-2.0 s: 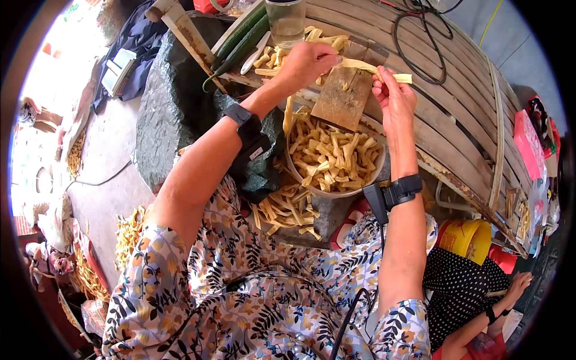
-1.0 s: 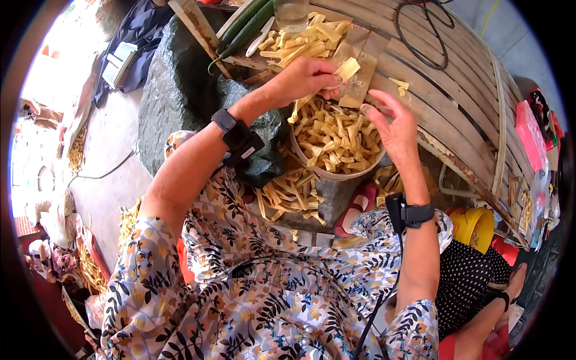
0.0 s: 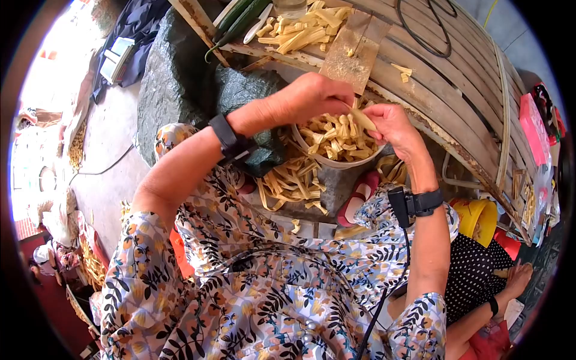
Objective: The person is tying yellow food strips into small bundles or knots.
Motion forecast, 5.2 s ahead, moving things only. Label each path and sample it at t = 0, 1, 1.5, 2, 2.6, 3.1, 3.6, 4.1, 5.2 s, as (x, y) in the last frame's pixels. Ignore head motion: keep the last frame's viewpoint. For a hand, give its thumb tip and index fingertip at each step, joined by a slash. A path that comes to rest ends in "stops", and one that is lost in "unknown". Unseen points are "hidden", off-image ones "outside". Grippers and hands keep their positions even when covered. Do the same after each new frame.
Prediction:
long yellow tofu skin strip: (362, 118) (371, 104) (367, 91) (374, 90) (376, 89) (372, 96) (364, 99) (355, 98) (362, 81)
left hand: (344, 110)/(349, 104) (362, 107)/(367, 137) (361, 75)/(360, 89) (363, 85)/(366, 100) (352, 98)/(348, 113) (346, 96)/(340, 110) (335, 96)/(326, 110) (332, 98)/(326, 109) (347, 87)/(353, 95)
right hand: (363, 117)/(356, 121) (358, 113)/(352, 92) (359, 91)/(360, 88) (399, 80)/(396, 73) (370, 90)/(368, 87) (389, 82)/(378, 88) (429, 77)/(416, 83) (376, 90)/(377, 103) (384, 72)/(372, 85)

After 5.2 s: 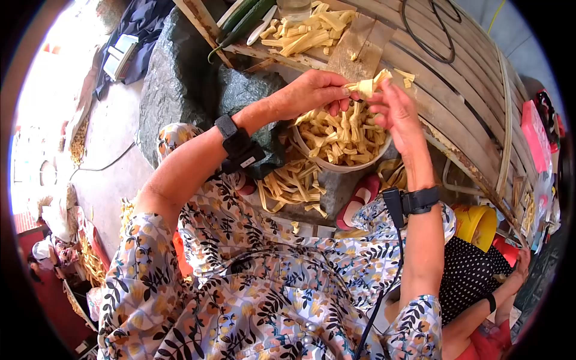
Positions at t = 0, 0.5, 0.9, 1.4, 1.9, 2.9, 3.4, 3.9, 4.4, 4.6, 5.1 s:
long yellow tofu skin strip: (364, 86) (370, 42) (369, 36) (358, 77) (366, 90) (387, 106) (375, 89) (366, 97) (377, 99) (383, 98) (365, 90)
left hand: (349, 92)/(355, 99) (349, 41)/(348, 48) (348, 33)/(347, 39) (350, 83)/(348, 85) (343, 89)/(347, 88) (389, 98)/(398, 137) (364, 82)/(368, 91) (361, 93)/(354, 104) (358, 102)/(353, 120) (357, 101)/(352, 117) (347, 90)/(345, 99)
right hand: (386, 78)/(374, 90) (393, 46)/(392, 55) (388, 42)/(387, 52) (377, 101)/(384, 92) (391, 100)/(390, 90) (388, 103)/(383, 79) (366, 89)/(371, 89) (383, 94)/(378, 89) (404, 90)/(399, 84) (372, 99)/(369, 95) (388, 84)/(382, 87)

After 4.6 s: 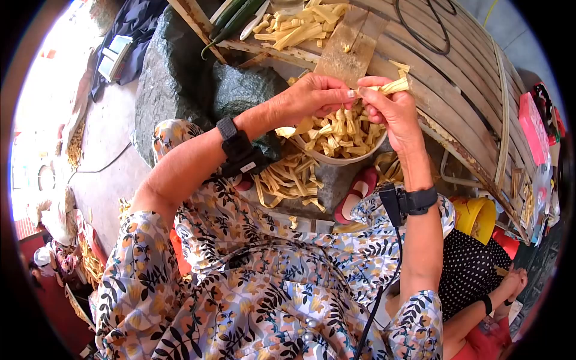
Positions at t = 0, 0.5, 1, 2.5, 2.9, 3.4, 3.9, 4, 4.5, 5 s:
long yellow tofu skin strip: (378, 88) (359, 80) (363, 26) (416, 93) (371, 104) (368, 81) (363, 75) (358, 81) (362, 84) (359, 53)
left hand: (352, 92)/(347, 108) (341, 81)/(340, 90) (345, 22)/(341, 27) (377, 79)/(379, 78) (369, 107)/(369, 138) (355, 69)/(360, 77) (358, 76)/(350, 81) (354, 67)/(356, 78) (341, 82)/(340, 96) (340, 51)/(341, 62)
right hand: (367, 89)/(363, 85) (382, 75)/(376, 78) (387, 28)/(383, 31) (429, 111)/(373, 93) (360, 110)/(354, 86) (359, 83)/(363, 80) (363, 84)/(363, 80) (372, 79)/(369, 75) (377, 82)/(370, 82) (379, 52)/(379, 56)

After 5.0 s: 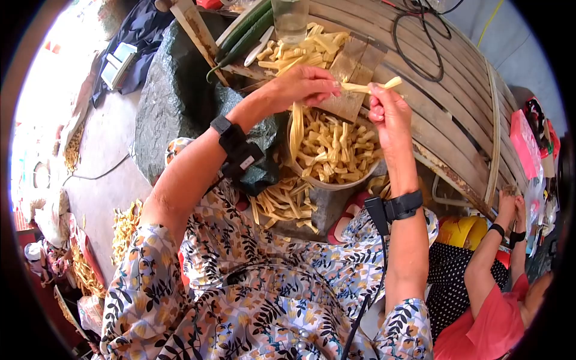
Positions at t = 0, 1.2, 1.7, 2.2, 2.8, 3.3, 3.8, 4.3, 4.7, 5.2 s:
long yellow tofu skin strip: (356, 87) (354, 123) (355, 150) (348, 132) (350, 122) (364, 120) (353, 115) (355, 56) (334, 62) (352, 127)
left hand: (338, 85)/(338, 96) (342, 129)/(342, 126) (336, 145)/(343, 140) (349, 133)/(358, 152) (356, 126)/(344, 120) (348, 124)/(351, 136) (340, 112)/(340, 126) (337, 53)/(334, 57) (323, 63)/(323, 68) (342, 127)/(341, 126)
right hand: (374, 86)/(373, 90) (371, 127)/(369, 118) (349, 139)/(346, 147) (340, 134)/(340, 120) (350, 125)/(350, 123) (390, 112)/(385, 107) (363, 113)/(360, 110) (382, 61)/(379, 65) (382, 85)/(379, 90) (364, 137)/(360, 124)

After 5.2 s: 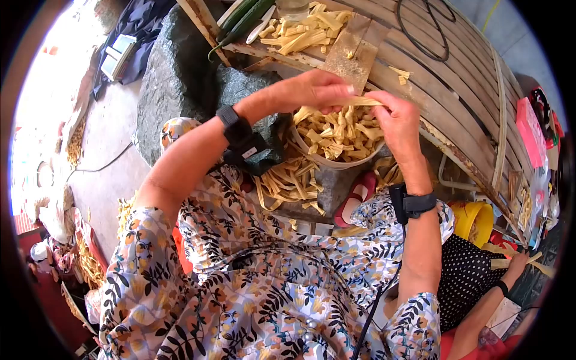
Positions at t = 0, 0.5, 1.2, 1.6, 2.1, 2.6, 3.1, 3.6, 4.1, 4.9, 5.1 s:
long yellow tofu skin strip: (360, 101) (362, 126) (350, 106) (355, 99) (363, 98) (373, 90) (357, 91) (361, 88) (357, 77) (357, 71) (356, 67)
left hand: (350, 99)/(349, 100) (351, 123)/(358, 113) (354, 120)/(357, 123) (359, 89)/(355, 94) (354, 88)/(356, 92) (345, 99)/(346, 106) (334, 86)/(338, 95) (336, 88)/(332, 102) (344, 74)/(342, 90) (345, 74)/(349, 88) (342, 67)/(344, 80)
right hand: (373, 111)/(369, 99) (356, 122)/(352, 131) (346, 110)/(347, 102) (356, 107)/(359, 103) (381, 91)/(380, 94) (358, 101)/(358, 102) (372, 85)/(362, 86) (386, 78)/(376, 80) (373, 75)/(370, 72) (373, 63)/(373, 63) (375, 61)/(373, 59)

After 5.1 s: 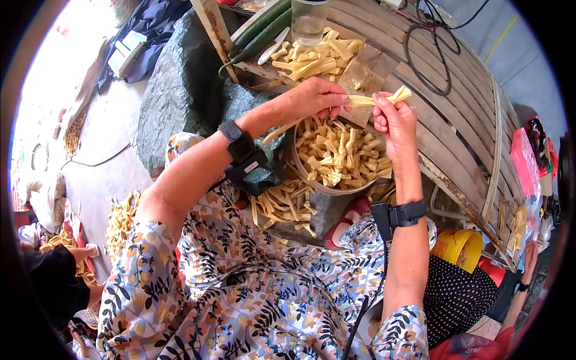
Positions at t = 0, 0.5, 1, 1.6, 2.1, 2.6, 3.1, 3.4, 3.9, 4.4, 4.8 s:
long yellow tofu skin strip: (360, 101) (336, 104) (355, 86) (340, 124) (345, 108) (340, 120) (347, 118) (336, 105) (333, 111) (340, 116) (339, 109)
left hand: (347, 100)/(348, 112) (346, 85)/(357, 97) (345, 90)/(350, 91) (329, 111)/(348, 105) (334, 111)/(339, 102) (340, 115)/(341, 103) (332, 100)/(311, 124) (323, 77)/(321, 108) (338, 107)/(326, 115) (331, 101)/(322, 110) (329, 94)/(324, 101)
right hand: (378, 97)/(377, 95) (378, 94)/(383, 75) (358, 88)/(348, 82) (349, 114)/(341, 126) (352, 113)/(345, 105) (357, 111)/(339, 108) (369, 110)/(360, 122) (361, 119)/(351, 126) (352, 124)/(347, 135) (353, 133)/(350, 131) (358, 132)/(358, 126)

